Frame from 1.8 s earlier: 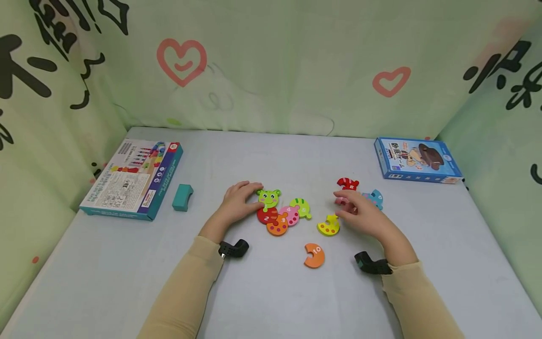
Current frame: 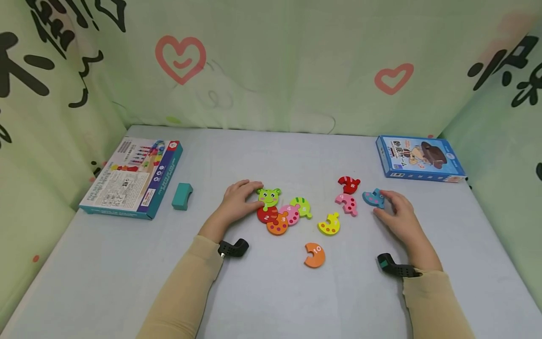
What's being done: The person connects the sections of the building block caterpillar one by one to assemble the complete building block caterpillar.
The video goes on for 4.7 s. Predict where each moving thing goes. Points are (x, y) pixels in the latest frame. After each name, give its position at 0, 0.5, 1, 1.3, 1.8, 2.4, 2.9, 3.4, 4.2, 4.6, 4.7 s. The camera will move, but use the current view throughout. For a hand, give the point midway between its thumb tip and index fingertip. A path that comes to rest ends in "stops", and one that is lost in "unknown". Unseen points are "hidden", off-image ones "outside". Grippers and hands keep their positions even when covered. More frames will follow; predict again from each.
blue caterpillar block: (373, 198) (373, 198) (375, 202) (373, 202) (371, 200) (321, 212) (316, 215) (314, 216) stops
right hand: (382, 197) (384, 197) (381, 196) (377, 196) (368, 196) (323, 210) (318, 213) (315, 213) stops

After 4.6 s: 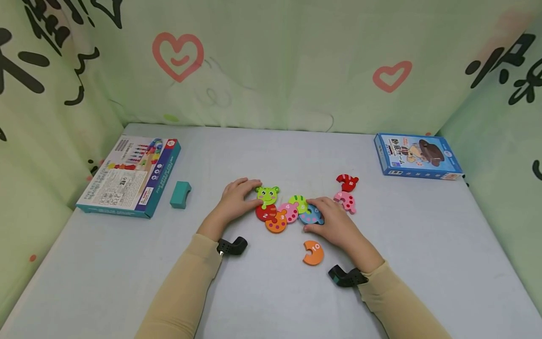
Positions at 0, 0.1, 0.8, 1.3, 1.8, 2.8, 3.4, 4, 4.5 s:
right hand: (311, 213) (311, 213) (315, 214) (328, 208) (334, 220) (337, 226) (322, 226) (322, 226) (336, 214)

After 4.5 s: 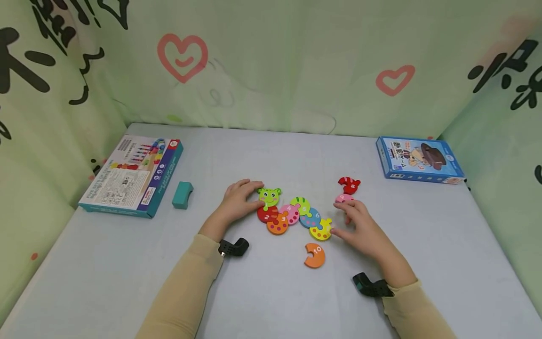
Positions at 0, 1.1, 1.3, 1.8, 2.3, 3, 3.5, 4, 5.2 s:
red caterpillar block: (349, 185) (348, 184) (349, 184) (351, 186) (352, 187) (345, 196) (336, 217) stops
right hand: (338, 216) (352, 184) (351, 184) (354, 184) (353, 185) (348, 198) (339, 218) (337, 219) (357, 206)

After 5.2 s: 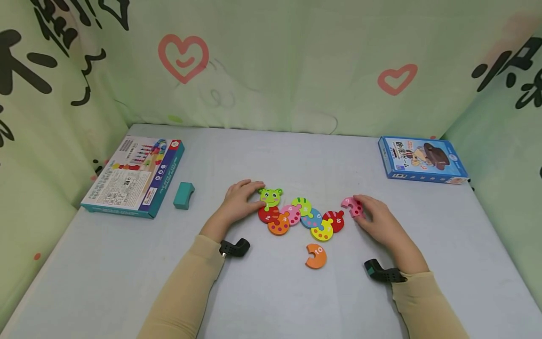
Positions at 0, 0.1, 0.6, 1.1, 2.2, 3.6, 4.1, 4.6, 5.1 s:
orange caterpillar tail block: (317, 256) (317, 256) (317, 256) (317, 256) (317, 256) (317, 256) (316, 256) (317, 257) (353, 224)
right hand: (359, 206) (358, 207) (351, 209) (347, 211) (349, 211) (319, 241) (317, 252) (317, 254) (352, 223)

